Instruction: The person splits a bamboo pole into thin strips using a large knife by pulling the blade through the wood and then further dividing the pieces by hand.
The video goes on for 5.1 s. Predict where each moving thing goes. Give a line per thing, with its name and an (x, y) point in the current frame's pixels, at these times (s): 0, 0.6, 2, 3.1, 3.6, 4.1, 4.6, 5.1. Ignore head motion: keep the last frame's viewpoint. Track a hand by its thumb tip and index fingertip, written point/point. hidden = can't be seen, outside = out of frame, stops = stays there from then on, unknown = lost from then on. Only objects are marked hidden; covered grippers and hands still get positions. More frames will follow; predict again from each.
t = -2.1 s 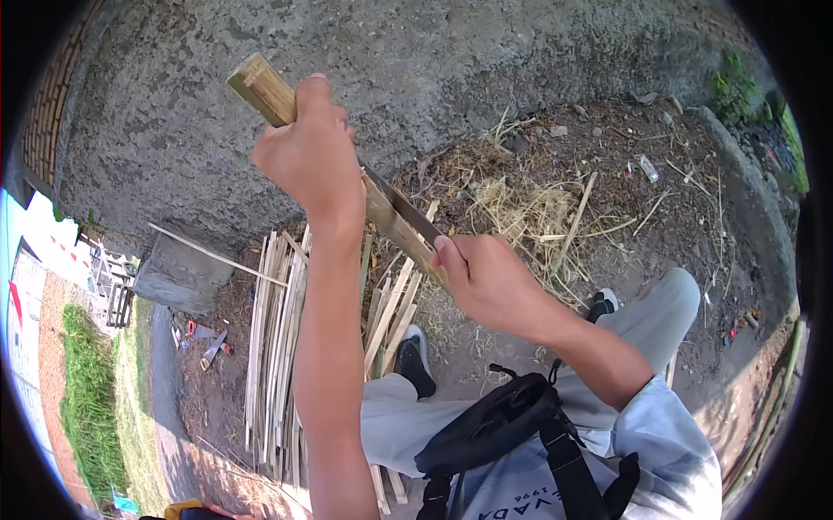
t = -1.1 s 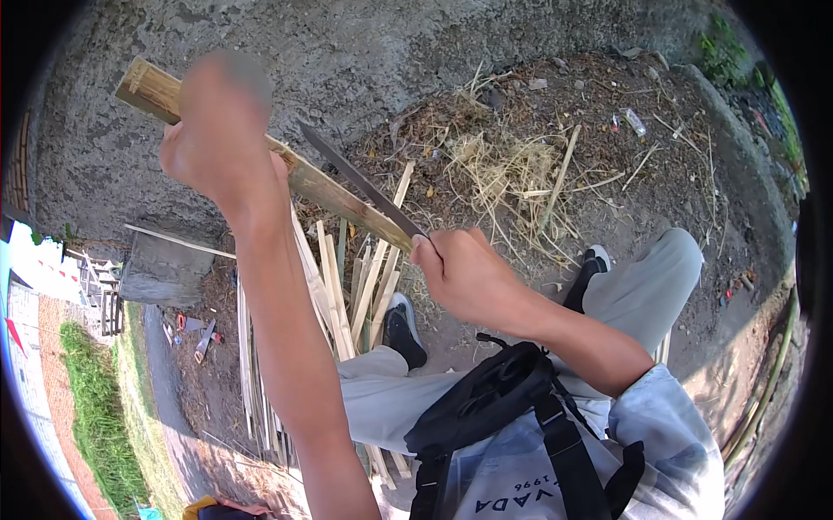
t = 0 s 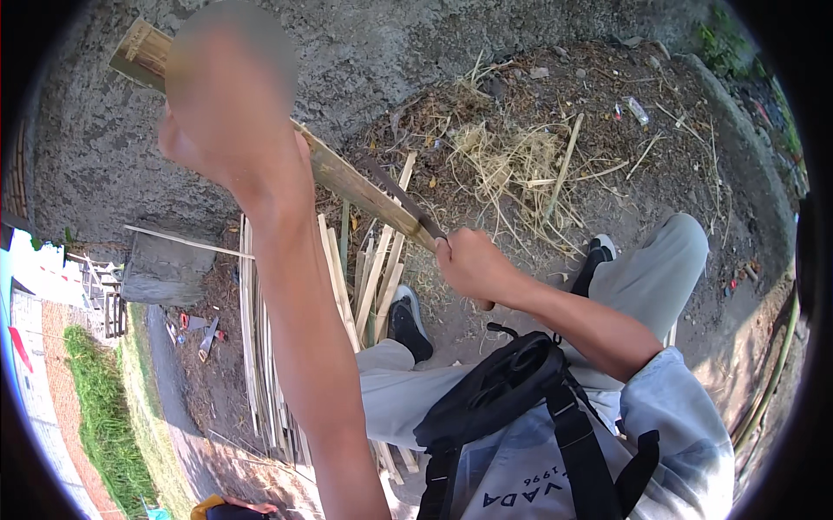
long split bamboo slat with green skin: (319, 160) (305, 183) (298, 228) (300, 264) (291, 242) (312, 213) (314, 243) (320, 245)
large knife with wooden handle: (419, 214) (362, 188) (452, 266) (424, 270) (441, 265) (415, 258) (426, 264) (433, 264)
left hand: (226, 32)/(242, 63) (204, 45)/(208, 73) (146, 148)/(150, 163) (113, 209)/(122, 227) (128, 168)/(143, 201) (139, 122)/(169, 148) (134, 185)/(159, 201) (133, 181)/(156, 212)
right hand: (435, 231)/(446, 256) (393, 222)/(412, 252) (458, 275)/(465, 281) (441, 284)/(448, 290) (456, 277)/(465, 285) (435, 277)/(448, 290) (448, 289)/(455, 297) (445, 278)/(454, 287)

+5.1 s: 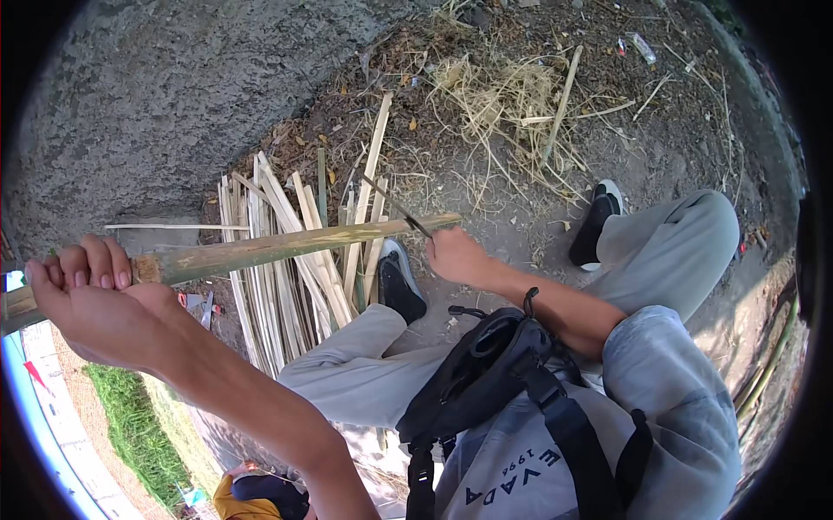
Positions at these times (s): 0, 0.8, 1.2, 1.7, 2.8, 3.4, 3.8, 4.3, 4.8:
long split bamboo slat with green skin: (254, 251) (238, 280) (236, 253) (256, 248) (256, 282) (253, 288) (245, 288) (144, 240) (146, 139)
large knife with wooden handle: (414, 224) (405, 227) (400, 232) (422, 229) (421, 231) (420, 234) (413, 230) (404, 202) (448, 130)
left hand: (42, 255)/(68, 280) (42, 306)/(73, 316) (40, 263)/(66, 266) (35, 255)/(69, 266) (43, 319)/(73, 321) (50, 333)/(81, 334) (36, 341)/(76, 348) unknown
right hand: (429, 239)/(439, 247) (422, 248)/(434, 255) (419, 255)/(432, 263) (427, 252)/(437, 255) (425, 253)/(436, 258) (426, 258)/(439, 264) (424, 253)/(435, 259) (425, 224)/(436, 228) (472, 169)/(498, 177)

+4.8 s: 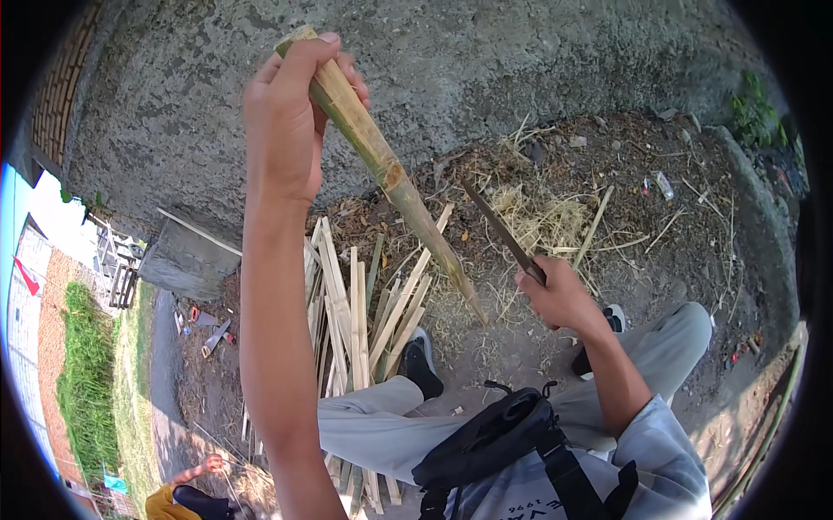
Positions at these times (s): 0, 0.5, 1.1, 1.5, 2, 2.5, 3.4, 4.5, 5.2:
long split bamboo slat with green skin: (394, 182) (381, 195) (395, 189) (375, 216) (383, 283) (462, 292) (539, 270) (629, 204) (617, 200)
large knife with wooden handle: (512, 244) (505, 234) (529, 256) (539, 251) (559, 250) (579, 239) (650, 233) (635, 216) (624, 221)
left hand: (324, 32)/(336, 53) (314, 35)/(313, 73) (338, 58)/(315, 71) (249, 82)/(241, 94) (133, 320)/(141, 315) (224, 387)/(233, 384) (357, 336)/(318, 346) (683, 138)/(672, 123) (659, 98)/(651, 108)
right hand: (522, 274)/(537, 283) (516, 265)/(520, 271) (527, 277)/(536, 286) (532, 272)/(540, 283) (540, 268)/(541, 275) (560, 246)/(557, 247) (625, 214)/(625, 206) (592, 233)/(610, 234) (585, 237)/(602, 235)

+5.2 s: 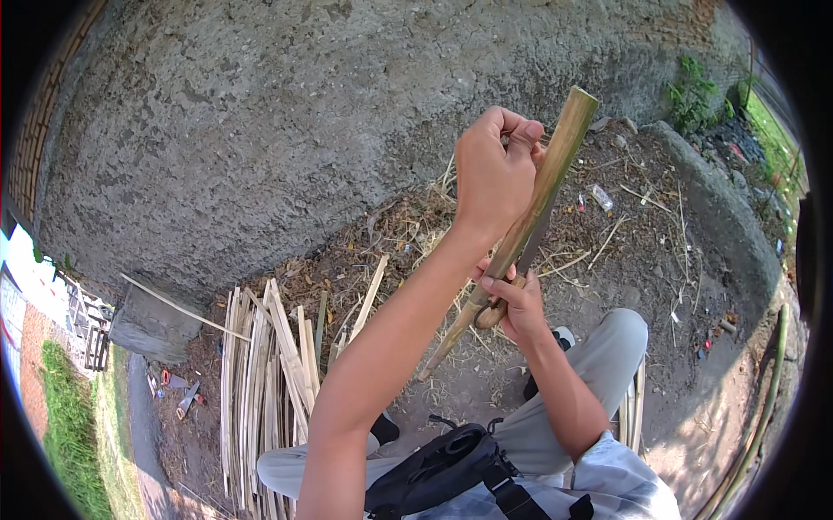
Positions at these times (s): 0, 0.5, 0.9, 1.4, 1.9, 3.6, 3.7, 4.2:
long split bamboo slat with green skin: (518, 234) (518, 236) (513, 231) (507, 233) (509, 231) (494, 247) (491, 218) (277, 323)
large knife with wooden handle: (528, 253) (534, 253) (522, 252) (517, 253) (521, 250) (506, 256) (486, 292) (462, 297)
left hand: (534, 122)/(528, 135) (378, 157)/(360, 129) (552, 114)/(535, 99) (511, 67)/(512, 82) (551, 108)/(544, 114) (494, 185)/(480, 167) (503, 202)/(483, 179) (206, 284)/(197, 263)
right hand: (487, 278)/(506, 272) (491, 275)/(513, 271) (483, 273)/(503, 267) (480, 273)/(483, 258) (481, 268)/(489, 256) (472, 270)/(475, 253) (462, 281)/(466, 267) (466, 316)/(477, 314)

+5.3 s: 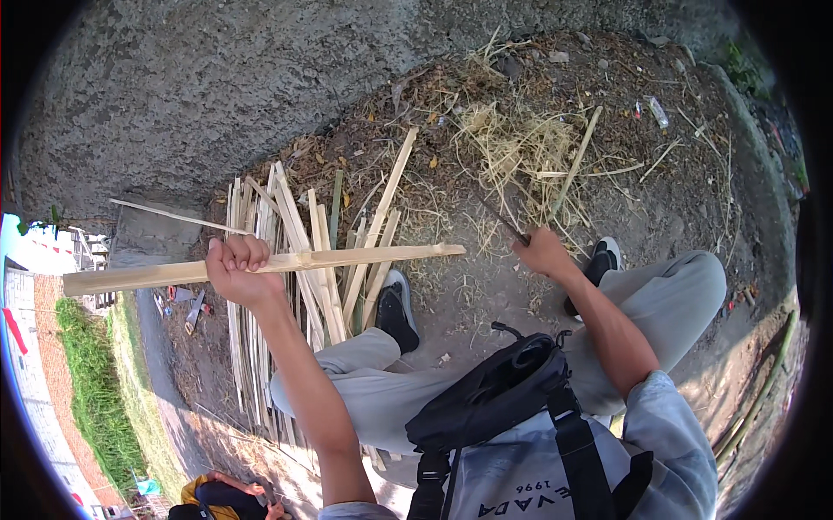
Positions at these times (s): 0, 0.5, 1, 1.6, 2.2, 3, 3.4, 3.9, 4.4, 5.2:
long split bamboo slat with green skin: (276, 263) (280, 284) (292, 295) (289, 293) (292, 292) (301, 277) (310, 270) (301, 247) (302, 255) (295, 265)
large knife with wooden handle: (512, 229) (456, 267) (456, 269) (407, 279) (463, 276) (435, 278) (464, 267) (417, 276) (428, 264) (427, 276)
left hand: (211, 237)/(228, 265) (215, 263)/(237, 289) (222, 277)/(249, 306) (216, 278)/(245, 306) (220, 274)/(248, 301) (225, 254)/(251, 285) (230, 243)/(260, 279) (225, 213)/(254, 246) (227, 226)/(257, 259) (207, 248)/(238, 272)
right hand: (512, 238)/(529, 250) (461, 276)/(478, 274) (458, 285)/(472, 293) (441, 291)/(455, 303) (469, 286)/(480, 298) (452, 297)/(462, 295) (476, 282)/(483, 299) (447, 296)/(460, 298) (449, 283)/(461, 291) (452, 292)/(462, 307)

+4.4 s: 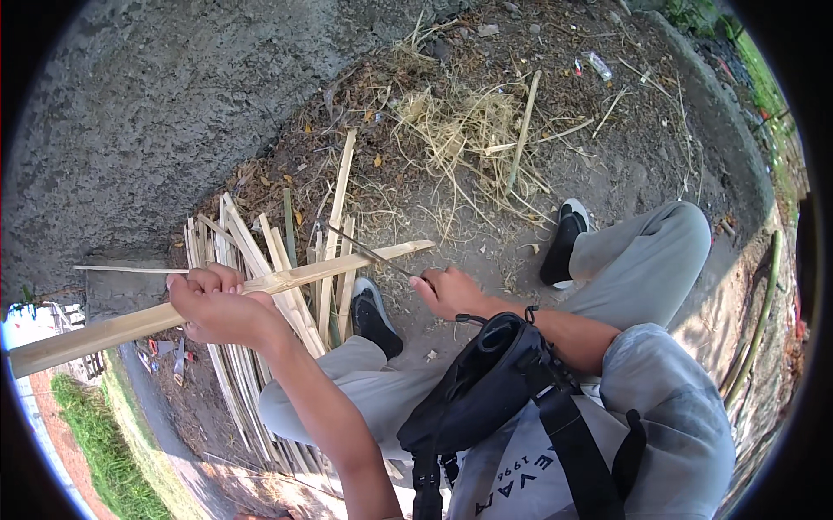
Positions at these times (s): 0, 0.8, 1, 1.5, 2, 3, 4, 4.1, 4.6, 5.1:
long split bamboo slat with green skin: (250, 287) (248, 298) (253, 303) (237, 309) (260, 301) (263, 314) (237, 323) (229, 325) (198, 341) (220, 326)
large knife with wooden handle: (391, 264) (394, 276) (438, 263) (397, 264) (367, 276) (414, 264) (436, 253) (408, 261) (406, 262) (407, 271)
left hand: (170, 274)/(206, 301) (158, 301)/(194, 318) (152, 330)/(192, 324) (156, 350)/(195, 312) (170, 339)/(202, 307) (175, 359)/(206, 324) (174, 347)/(205, 322) stops
right hand: (417, 279)/(431, 284) (422, 287)/(437, 300) (446, 273)/(459, 291) (414, 278)/(423, 285) (401, 286)/(410, 293) (426, 273)/(439, 285) (447, 264)/(461, 278) (428, 269)/(443, 282) (427, 272)/(444, 285) (427, 277)/(440, 288)

